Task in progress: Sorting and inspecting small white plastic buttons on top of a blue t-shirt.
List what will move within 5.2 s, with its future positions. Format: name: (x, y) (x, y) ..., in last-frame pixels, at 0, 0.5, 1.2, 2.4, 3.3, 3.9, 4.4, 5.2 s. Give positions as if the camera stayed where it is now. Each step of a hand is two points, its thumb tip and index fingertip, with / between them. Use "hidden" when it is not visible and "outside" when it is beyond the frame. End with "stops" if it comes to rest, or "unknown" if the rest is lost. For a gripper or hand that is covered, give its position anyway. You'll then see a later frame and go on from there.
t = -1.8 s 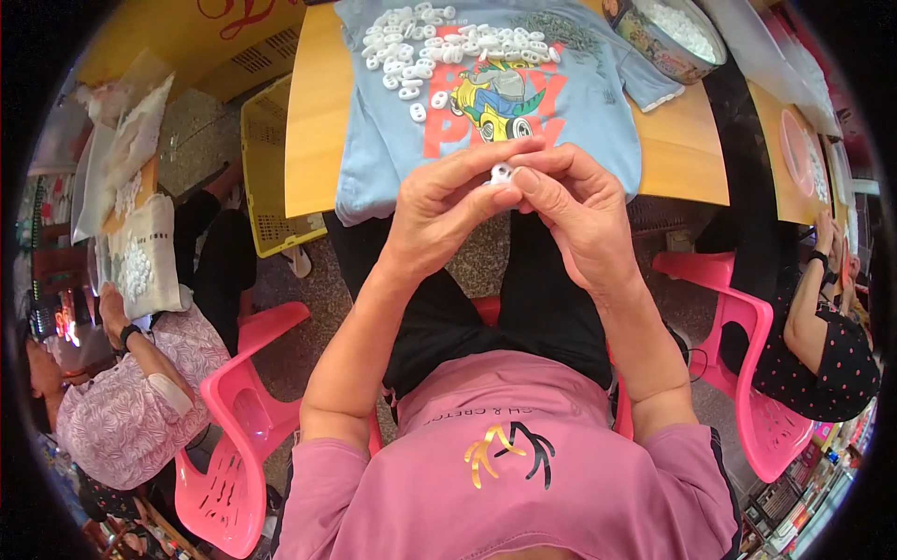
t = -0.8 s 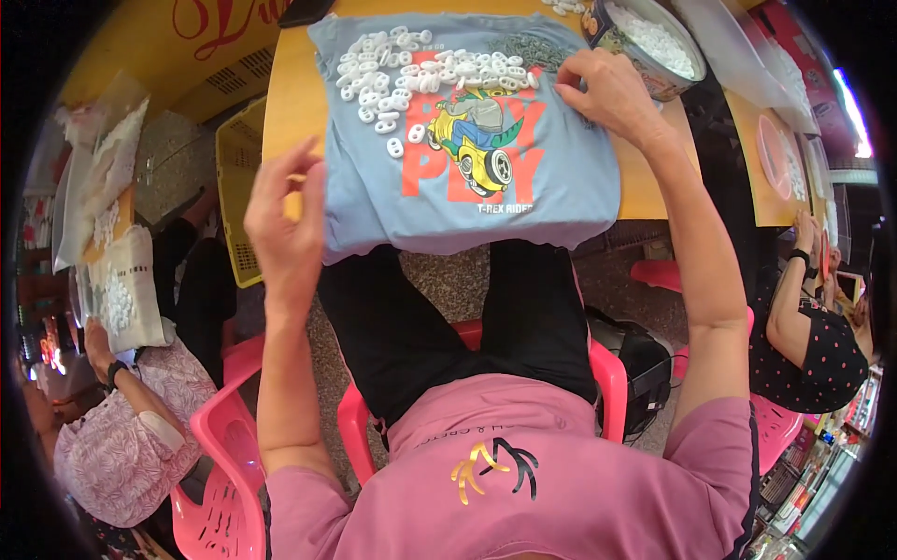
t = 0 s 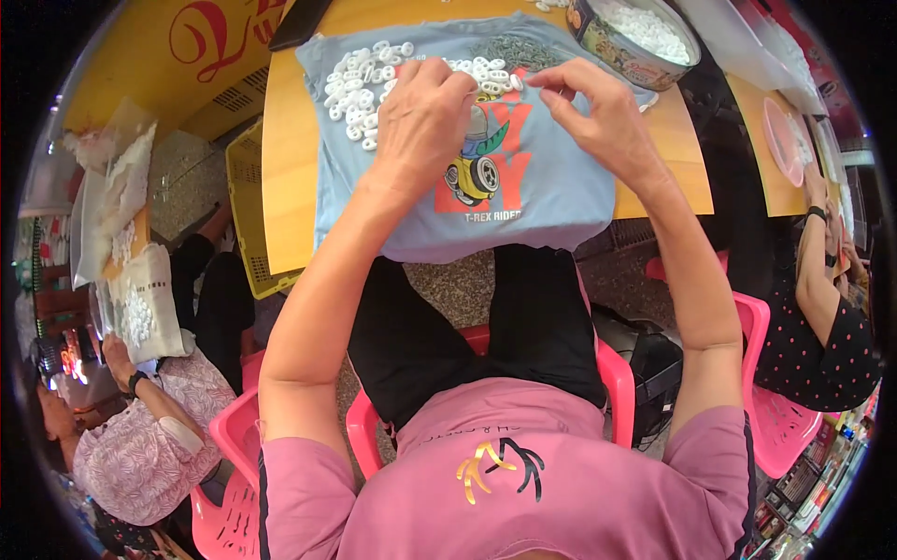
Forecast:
small white plastic insert: hidden hidden hidden (495, 157) (511, 167) (514, 168) (515, 168) (504, 188)
left hand: (467, 96)/(466, 92) (481, 107)/(484, 98) (479, 100)/(472, 91) (491, 164)/(498, 155) (507, 176)/(506, 170) (509, 175)/(505, 169) (518, 176)/(512, 175) (501, 190)/(498, 189)
right hand: (550, 96)/(542, 81) (557, 124)/(555, 113) (551, 139)/(547, 127) (542, 159)/(532, 141) (542, 161)/(525, 162) (542, 157)/(526, 161) (531, 162)/(525, 165) (524, 186)/(526, 172)

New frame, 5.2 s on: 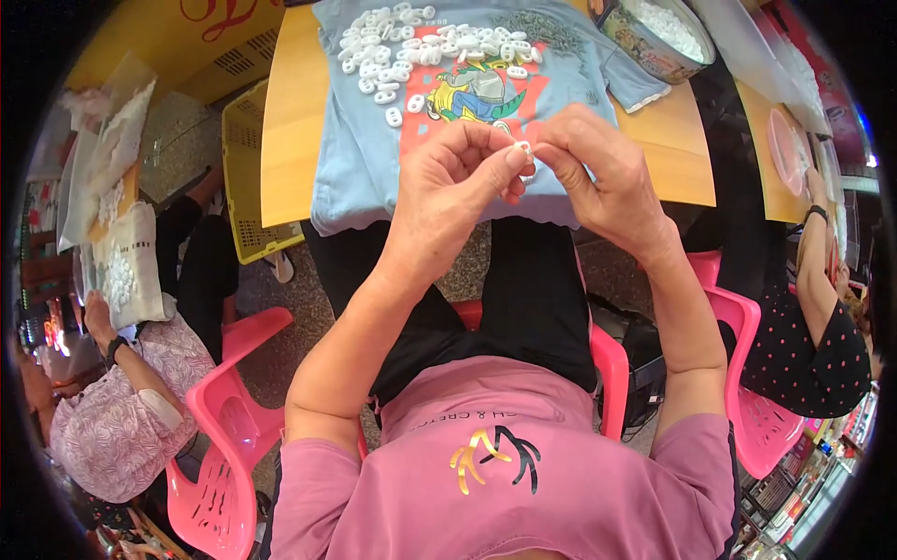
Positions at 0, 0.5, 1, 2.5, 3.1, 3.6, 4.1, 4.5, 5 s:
small white plastic insert: (523, 148) (501, 146) (468, 131) (508, 138) (513, 142) (510, 138) (507, 138) (504, 165) hidden
white plastic two-hole button: (517, 71) (517, 71) (514, 74) (535, 128) (535, 129) (531, 128) (518, 133) (511, 152) (471, 192)
left hand: (520, 149)/(516, 150) (499, 151)/(496, 150) (465, 134)/(464, 133) (506, 144)/(503, 141) (514, 147)/(508, 145) (510, 143)/(506, 142) (510, 144)/(508, 145) (499, 163)/(515, 138) (469, 219)/(512, 185)
right hand: (542, 149)/(546, 136) (523, 146)/(526, 144) (524, 75)/(530, 65) (553, 129)/(532, 108) (551, 132)/(534, 109) (543, 142)/(533, 113) (531, 147)/(522, 122) (536, 153)/(519, 95) (490, 203)/(485, 95)

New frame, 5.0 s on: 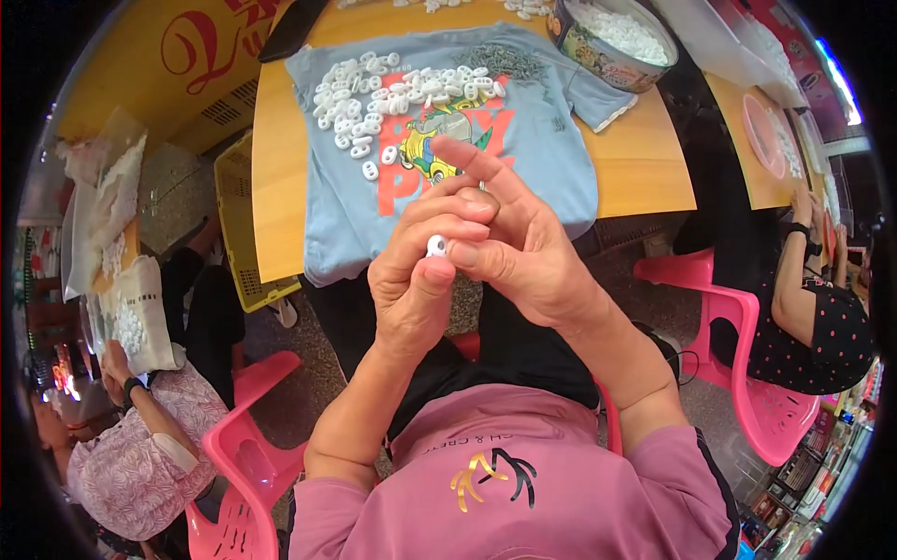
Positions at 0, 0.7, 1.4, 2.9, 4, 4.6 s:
white plastic two-hole button: (437, 246) (216, 219) hidden hidden hidden hidden
small white plastic insert: hidden hidden hidden hidden (466, 161) (486, 190)
left hand: (438, 272)/(478, 231) (223, 215)/(217, 200) (282, 207)/(259, 177) (422, 122)/(417, 112) (462, 163)/(460, 150) (491, 200)/(484, 193)
right hand: (456, 253)/(446, 145) (559, 101)/(561, 92) (558, 131)/(548, 116) (518, 119)/(510, 102) (489, 159)/(477, 159) (506, 190)/(495, 177)

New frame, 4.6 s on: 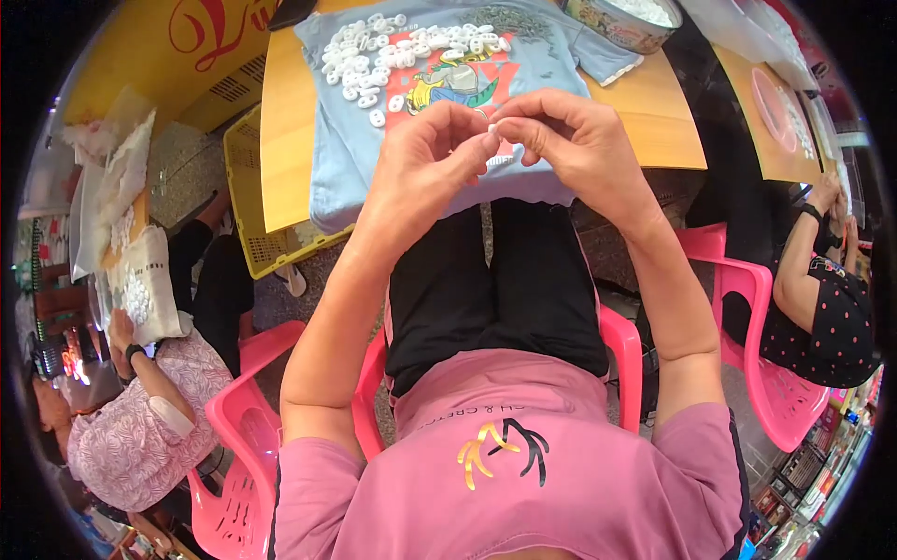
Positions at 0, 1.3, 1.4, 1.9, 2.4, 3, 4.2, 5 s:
small white plastic insert: (492, 129) (500, 124) (501, 126) (501, 125) (497, 125) (503, 130) (502, 154) (474, 167)
left hand: (496, 136)/(489, 133) (496, 130)/(497, 124) (496, 132)/(497, 126) (499, 133)/(496, 131) (493, 130)/(492, 130) (498, 134)/(499, 133) (500, 160)/(496, 160) (470, 175)/(468, 173)
right hand: (511, 126)/(501, 117) (536, 115)/(516, 116) (536, 116)/(517, 116) (529, 120)/(516, 116) (523, 126)/(513, 123) (532, 129)/(528, 123) (516, 153)/(530, 146) (486, 179)/(498, 170)

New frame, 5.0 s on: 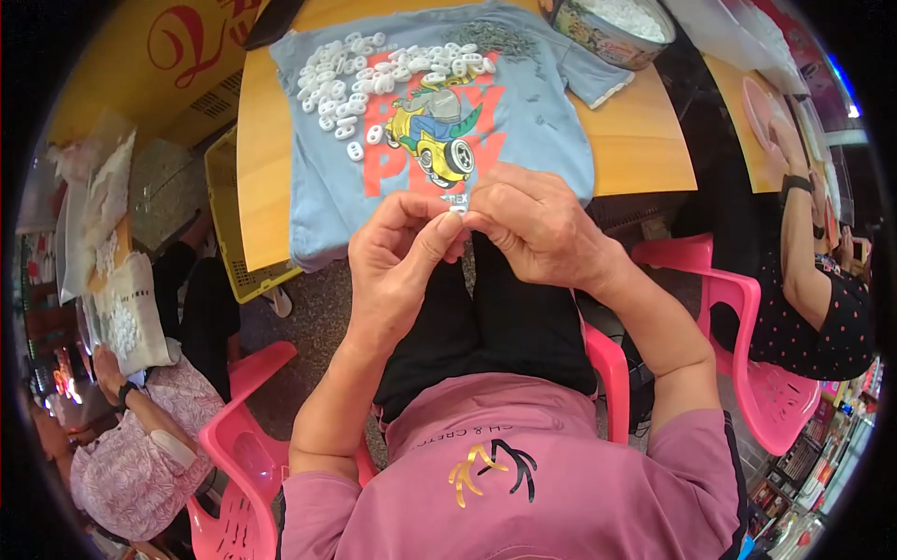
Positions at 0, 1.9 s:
small white plastic insert: (458, 209) (423, 173)
left hand: (454, 218)/(452, 214) (419, 178)/(422, 178)
right hand: (470, 222)/(483, 212) (445, 75)/(446, 65)

